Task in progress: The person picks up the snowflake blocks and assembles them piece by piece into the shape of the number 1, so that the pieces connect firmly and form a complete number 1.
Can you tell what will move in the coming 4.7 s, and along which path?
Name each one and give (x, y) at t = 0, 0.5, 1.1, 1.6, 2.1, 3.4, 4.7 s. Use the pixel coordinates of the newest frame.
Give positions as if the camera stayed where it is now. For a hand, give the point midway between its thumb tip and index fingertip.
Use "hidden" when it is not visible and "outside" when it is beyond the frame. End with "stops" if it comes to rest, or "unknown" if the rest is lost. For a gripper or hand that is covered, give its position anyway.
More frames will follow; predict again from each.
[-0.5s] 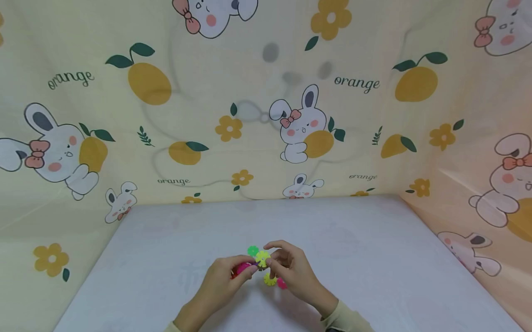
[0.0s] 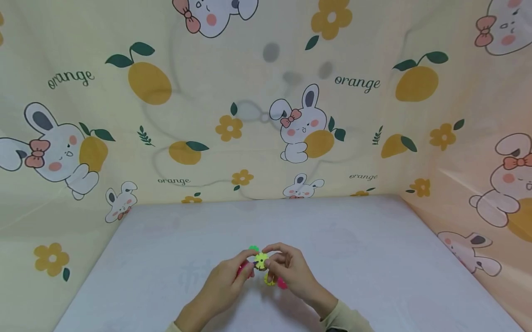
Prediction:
pink snowflake block: (283, 283) (283, 283) (283, 283) (283, 283) (284, 281) (281, 251) (269, 254)
right hand: (268, 257) (265, 260) (271, 254) (280, 267) (286, 281) (284, 250) (273, 253)

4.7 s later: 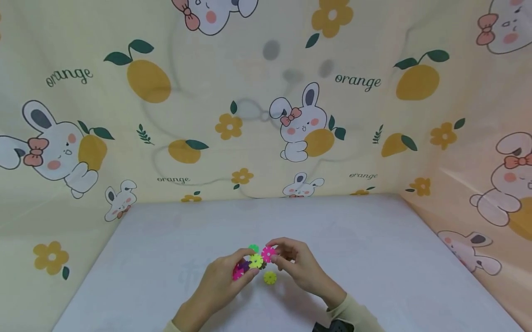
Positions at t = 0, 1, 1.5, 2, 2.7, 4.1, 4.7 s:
pink snowflake block: (269, 254) (266, 255) (265, 258) (266, 258) (262, 257) (253, 257) (253, 256)
right hand: (272, 252) (269, 253) (267, 256) (266, 256) (266, 254) (272, 275) (274, 271)

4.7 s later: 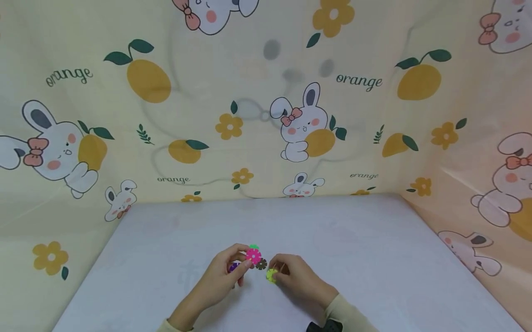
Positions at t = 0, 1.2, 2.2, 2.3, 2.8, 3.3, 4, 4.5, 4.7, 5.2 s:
multicolored snowflake block chain: (232, 269) (235, 271) (235, 274) (236, 274) (236, 275) (228, 293) (229, 294) (227, 296) (226, 296) (223, 291)
yellow snowflake block: hidden hidden hidden hidden (247, 269) (247, 268) (246, 268) (245, 271) (244, 271) (236, 263)
yellow snowflake block: (272, 275) (272, 255) (269, 255) (269, 255) (267, 255) (265, 256) (264, 257) (264, 259) (262, 259) (253, 248)
left hand: (259, 255) (262, 258) (262, 262) (263, 261) (265, 264) (266, 263) (266, 263) (267, 263) (266, 263) (260, 254)
right hand: (275, 271) (276, 250) (274, 255) (274, 254) (274, 250) (273, 252) (271, 255) (269, 254) (269, 253) (277, 245)

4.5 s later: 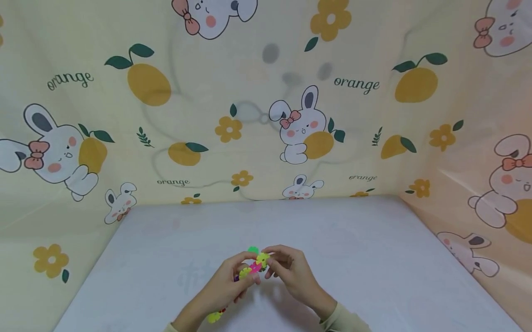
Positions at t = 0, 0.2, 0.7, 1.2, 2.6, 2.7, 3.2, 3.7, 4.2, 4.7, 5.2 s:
multicolored snowflake block chain: (227, 298) (226, 298) (223, 292) (223, 292) (225, 292) (224, 292) (224, 290) (225, 293) (228, 291) (233, 279) (235, 280)
yellow snowflake block: (244, 273) (243, 273) (235, 265) (234, 263) (234, 263) (234, 262) (236, 265) (240, 269) stops
pink snowflake block: (254, 267) (253, 268) (245, 257) (244, 256) (243, 257) (243, 256) (246, 258) (251, 263) (251, 264) (251, 265) (252, 269)
yellow snowflake block: (263, 260) (261, 260) (252, 249) (251, 248) (249, 248) (249, 247) (252, 249) (258, 256) (259, 258) (259, 259) (261, 263)
brown snowflake block: (263, 267) (263, 267) (263, 267) (263, 267) (266, 263) (267, 260) (275, 250) (274, 250) (273, 253) (272, 254) (271, 259)
left hand: (266, 264) (265, 265) (259, 255) (257, 253) (253, 250) (253, 248) (256, 250) (261, 256) (264, 261) (264, 263) (265, 267)
right hand: (268, 256) (268, 255) (276, 246) (272, 256) (270, 259) (272, 256) (280, 246) (280, 245) (279, 247) (277, 249) (274, 254)

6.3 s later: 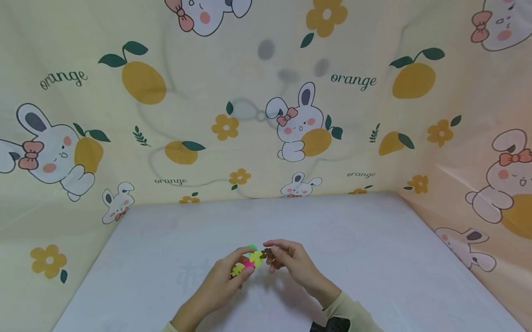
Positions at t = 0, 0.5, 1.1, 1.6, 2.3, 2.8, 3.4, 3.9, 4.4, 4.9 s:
multicolored snowflake block chain: (232, 278) (222, 290) (223, 289) (221, 286) (224, 279) (220, 287) (215, 289) (215, 289) hidden hidden
yellow snowflake block: (237, 269) (231, 264) (229, 262) (227, 260) (227, 259) (223, 266) (220, 266) hidden hidden hidden
pink snowflake block: (249, 265) hidden hidden hidden (226, 248) (227, 256) (222, 256) (222, 259) stops
yellow snowflake block: (256, 258) (247, 249) (243, 245) (239, 242) (229, 237) (229, 246) (225, 246) (229, 249) (230, 252) (233, 254)
brown snowflake block: (267, 255) (254, 241) (249, 236) (244, 233) (231, 226) (231, 233) (227, 233) (235, 241) (240, 246) (243, 249)
green snowflake block: (252, 248) (252, 248) (252, 248) (252, 248) (254, 252) (259, 246) (266, 235) (266, 236) (263, 238) (261, 240)
left hand: (261, 258) (254, 247) (247, 242) (243, 239) (234, 236) (234, 235) (234, 234) (243, 241) (250, 248) (251, 250)
right hand: (271, 247) (273, 247) (266, 245) (259, 244) (258, 251) (266, 243) (271, 231) (273, 232) (271, 233) (269, 236)

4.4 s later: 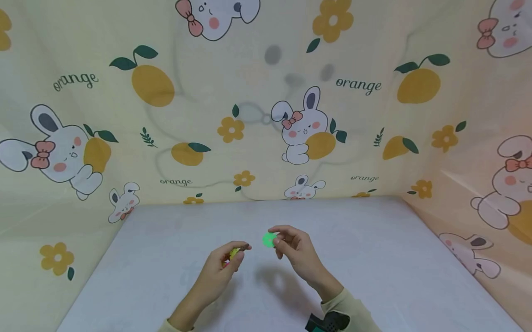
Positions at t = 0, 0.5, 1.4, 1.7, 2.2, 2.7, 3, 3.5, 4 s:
yellow snowflake block: (234, 253) (238, 255) (237, 258) (239, 259) (240, 259) (236, 258) (235, 258) (238, 259) (245, 256)
green snowflake block: (269, 240) (267, 242) (262, 246) (262, 245) (259, 247) (255, 249) (255, 250) (256, 249) (258, 242)
left hand: (254, 250) (255, 252) (259, 257) (260, 258) (260, 259) (257, 257) (256, 259) (258, 258) (258, 252)
right hand: (275, 235) (273, 238) (269, 242) (269, 242) (265, 245) (263, 248) (262, 249) (261, 246) (263, 241)

